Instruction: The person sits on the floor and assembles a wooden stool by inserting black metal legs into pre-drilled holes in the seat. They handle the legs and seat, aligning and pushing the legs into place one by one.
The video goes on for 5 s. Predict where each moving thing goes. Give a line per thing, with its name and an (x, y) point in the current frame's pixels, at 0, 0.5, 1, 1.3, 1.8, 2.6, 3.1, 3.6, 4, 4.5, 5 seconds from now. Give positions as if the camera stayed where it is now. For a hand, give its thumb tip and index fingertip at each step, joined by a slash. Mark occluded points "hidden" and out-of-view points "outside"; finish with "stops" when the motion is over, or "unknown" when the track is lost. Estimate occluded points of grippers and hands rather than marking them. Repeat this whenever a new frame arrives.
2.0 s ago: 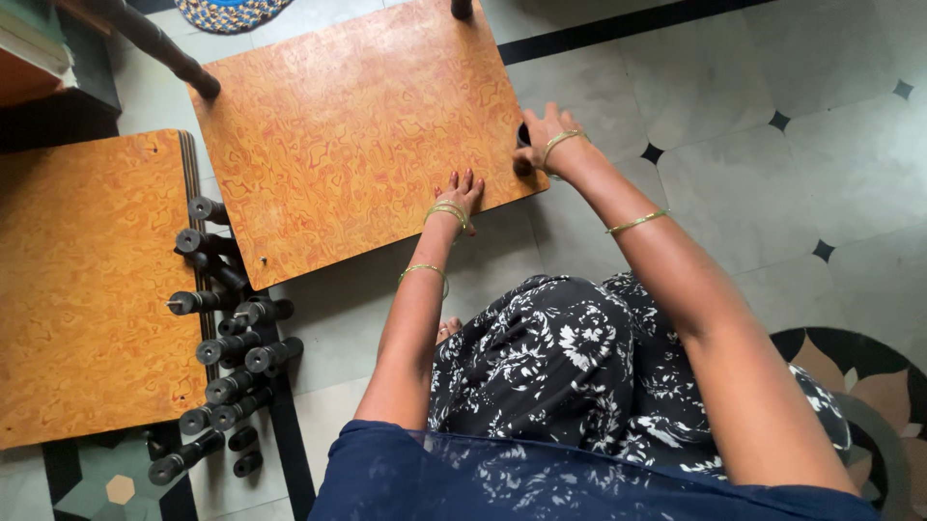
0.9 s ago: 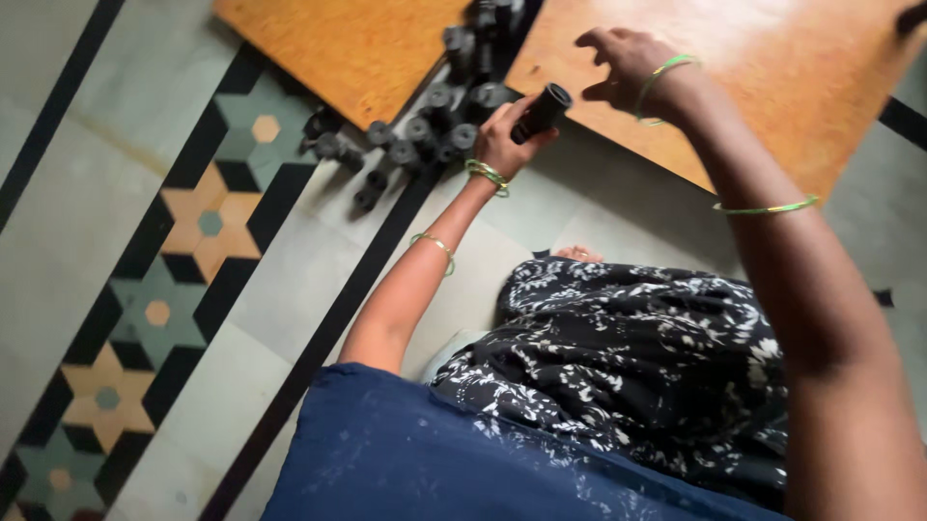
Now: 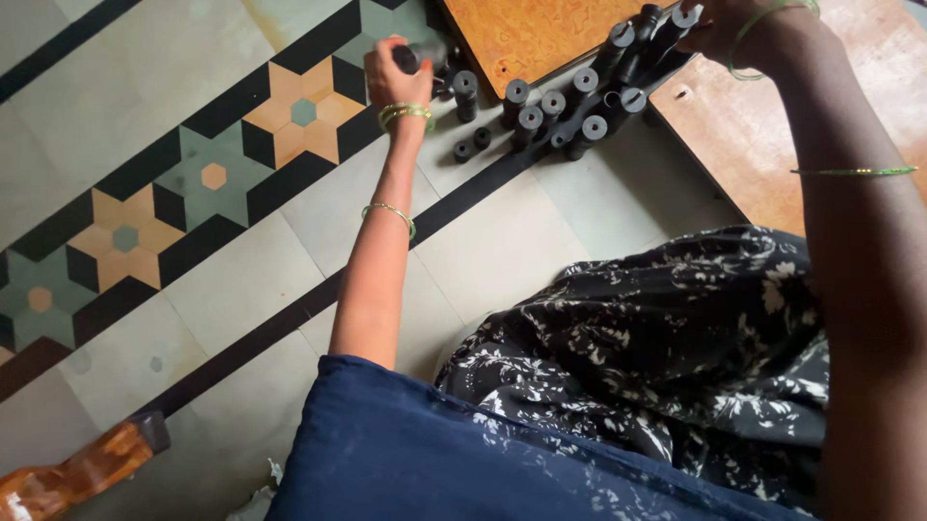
black tubular leg segment: (416, 59) (446, 123) (454, 115) (464, 117) (480, 121) stops
left hand: (427, 66)/(404, 46) (459, 132)/(439, 109) (453, 130)/(430, 96) (480, 65)/(465, 28) outside (806, 41)/outside (744, 103)/(774, 32) (825, 27)/outside outside outside outside
right hand: (682, 48)/(686, 13) (701, 69)/(709, 36) (720, 63)/(728, 30) (797, 45)/(812, 8) outside (887, 80)/outside (886, 96)/outside (917, 22)/outside outside outside outside

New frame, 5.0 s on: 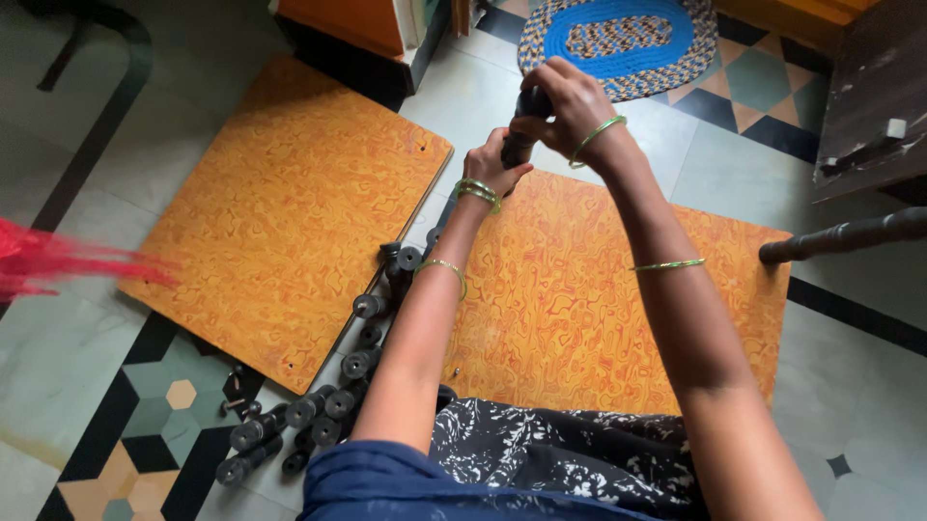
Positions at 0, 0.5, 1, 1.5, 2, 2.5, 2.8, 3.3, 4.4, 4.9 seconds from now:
black leg segment with bolt: (532, 109) (527, 108) (531, 108) (526, 117) (527, 114) (572, 106) (548, 217) (530, 235) (539, 239) (539, 239)
right hand: (517, 126)/(532, 89) (505, 109)/(543, 80) (521, 134)/(537, 77) (521, 125)/(529, 88) (519, 129)/(518, 89) (583, 111)/(579, 78) (545, 240)/(550, 195) (527, 235)/(528, 199) (512, 157)/(518, 134) (521, 162)/(507, 136)

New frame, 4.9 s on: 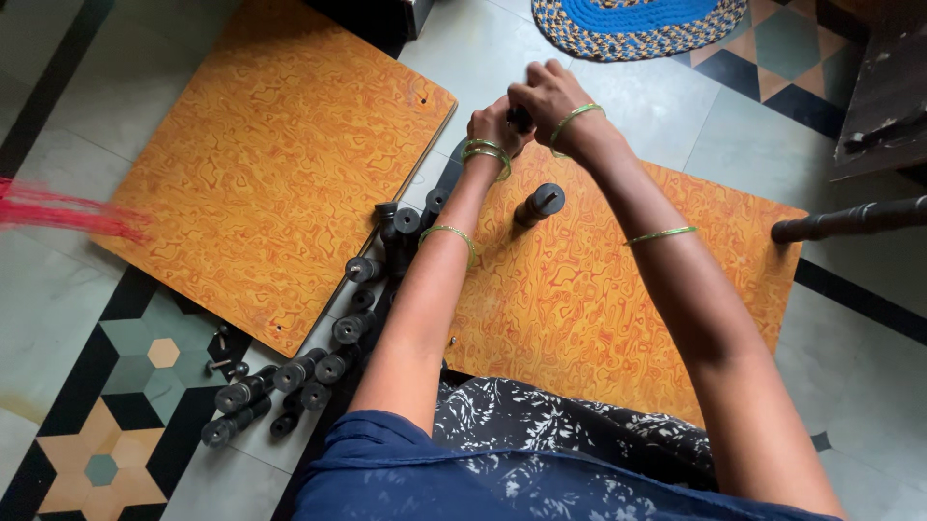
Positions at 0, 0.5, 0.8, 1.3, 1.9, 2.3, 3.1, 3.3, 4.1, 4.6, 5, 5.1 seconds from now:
short black leg connector: (521, 113) (525, 113) (522, 94) (546, 143) (573, 199) stops
black tubular leg segment: (516, 123) (518, 124) (516, 121) (528, 118) (524, 139) (516, 143) (519, 146) (518, 144) (520, 144) (521, 145) (520, 144) (533, 154)
left hand: (537, 128)/(520, 104) (535, 135)/(519, 108) (533, 131)/(517, 108) (540, 134)/(526, 105) (503, 181)/(504, 154) (487, 208)/(491, 178) (488, 209)/(490, 168) (488, 206)/(489, 177) (485, 203)/(491, 181) (486, 210)/(493, 171) (487, 210)/(493, 169) (487, 201)/(496, 166)
right hand: (531, 124)/(517, 94) (543, 117)/(525, 102) (519, 101)/(526, 71) (571, 192)/(576, 172) (513, 126)/(546, 96) (519, 150)/(520, 98) (517, 128)/(524, 97) (521, 139)/(527, 100) (525, 136)/(524, 112) (520, 142)/(532, 105) (521, 135)/(540, 102) (533, 126)/(534, 105)

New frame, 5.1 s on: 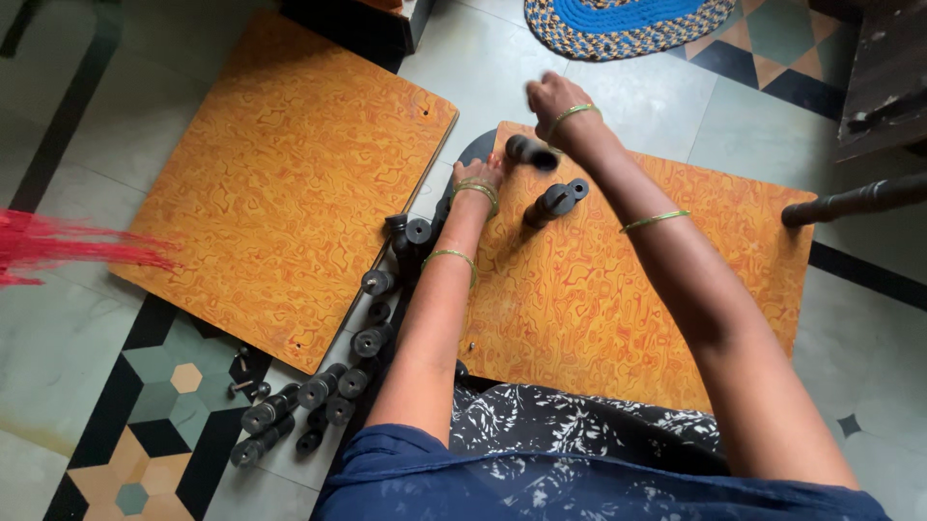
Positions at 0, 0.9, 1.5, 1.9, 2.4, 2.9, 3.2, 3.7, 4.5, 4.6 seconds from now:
black leg segment with bolt: (550, 205) (550, 205) (622, 278) (576, 236) (529, 200) (527, 202) stops
black tubular leg segment: (532, 152) (539, 171) (690, 205) (683, 231) (569, 227) (574, 225) (579, 220) stops
black leg segment with bolt: (901, 191) (901, 191) (901, 191) (901, 191) (901, 191) (901, 191) (901, 191) (901, 191) outside outside
left hand: (489, 203)/(496, 168) (499, 187)/(500, 156) (615, 283)/(642, 278) (556, 246)/(571, 223) (535, 222)/(520, 181) (536, 228)/(521, 171) (570, 220)/(567, 141) (722, 222)/(733, 197) (824, 218)/(828, 166) (834, 215)/(835, 162)
right hand: (530, 125)/(529, 104) (552, 141)/(559, 133) (667, 193)/(680, 172) (667, 235)/(664, 214) (565, 223)/(576, 202) (585, 238)/(586, 182) (664, 201)/(683, 158) (908, 204)/outside (920, 141)/outside (919, 140)/outside

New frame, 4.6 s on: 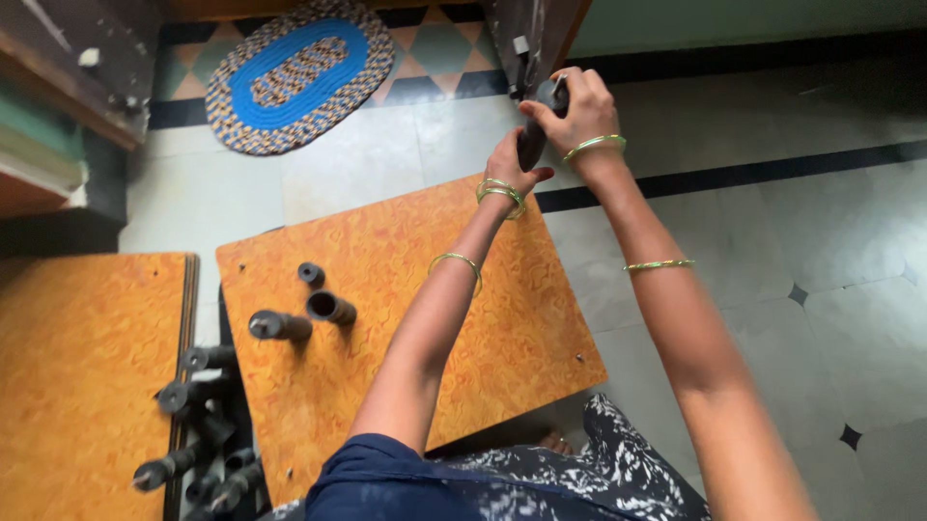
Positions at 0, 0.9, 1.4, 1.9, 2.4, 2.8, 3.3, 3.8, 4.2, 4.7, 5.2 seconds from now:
black leg segment with bolt: (547, 103) (539, 96) (544, 93) (542, 110) (543, 112) (541, 104) (542, 108) (528, 94) (508, 196) (403, 292) (408, 283)
left hand: (549, 172)/(522, 133) (548, 153)/(525, 133) (551, 169)/(532, 136) (554, 175)/(532, 140) (553, 178)/(531, 141) (550, 179)/(529, 142) (550, 180)/(529, 144) (549, 176)/(532, 147) (484, 150)/(483, 135) (395, 179)/(390, 168) (409, 182)/(407, 172)
right hand: (526, 105)/(560, 79) (514, 104)/(544, 77) (519, 117)/(539, 86) (536, 131)/(537, 89) (532, 118)/(551, 88) (534, 126)/(550, 83) (545, 133)/(535, 104) (538, 99)/(544, 63) (502, 195)/(510, 148) (401, 297)/(389, 278) (503, 226)/(510, 214)

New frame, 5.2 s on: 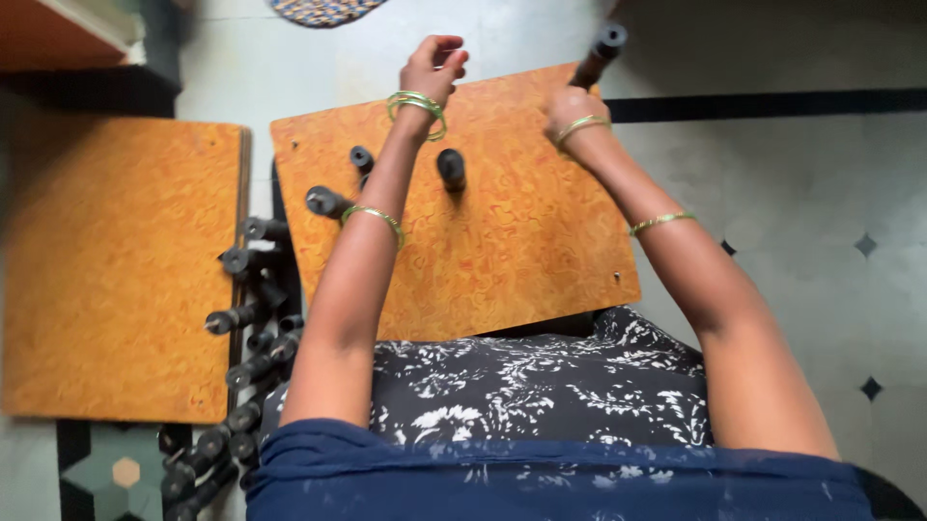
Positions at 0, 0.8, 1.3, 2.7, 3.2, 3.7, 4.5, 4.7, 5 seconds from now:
short black leg connector: (610, 41) (610, 41) (602, 34) (603, 34) (607, 33) outside (498, 139) (483, 163) (485, 165)
left hand: (461, 52)/(459, 42) (565, 48)/(560, 34) (595, 65)/(585, 37) (606, 62)/(589, 42) (611, 63)/(594, 41) (608, 68)/(590, 39) (489, 35)/(479, 15) (480, 35)/(471, 15) (508, 42)/(500, 19)
right hand: (546, 118)/(554, 107) (603, 109)/(612, 107) (584, 36)/(615, 21) (605, 53)/(603, 22) (616, 50)/(603, 33) (609, 15)/outside (502, 143)/(498, 123) (492, 170)/(480, 149) (527, 114)/(511, 85)

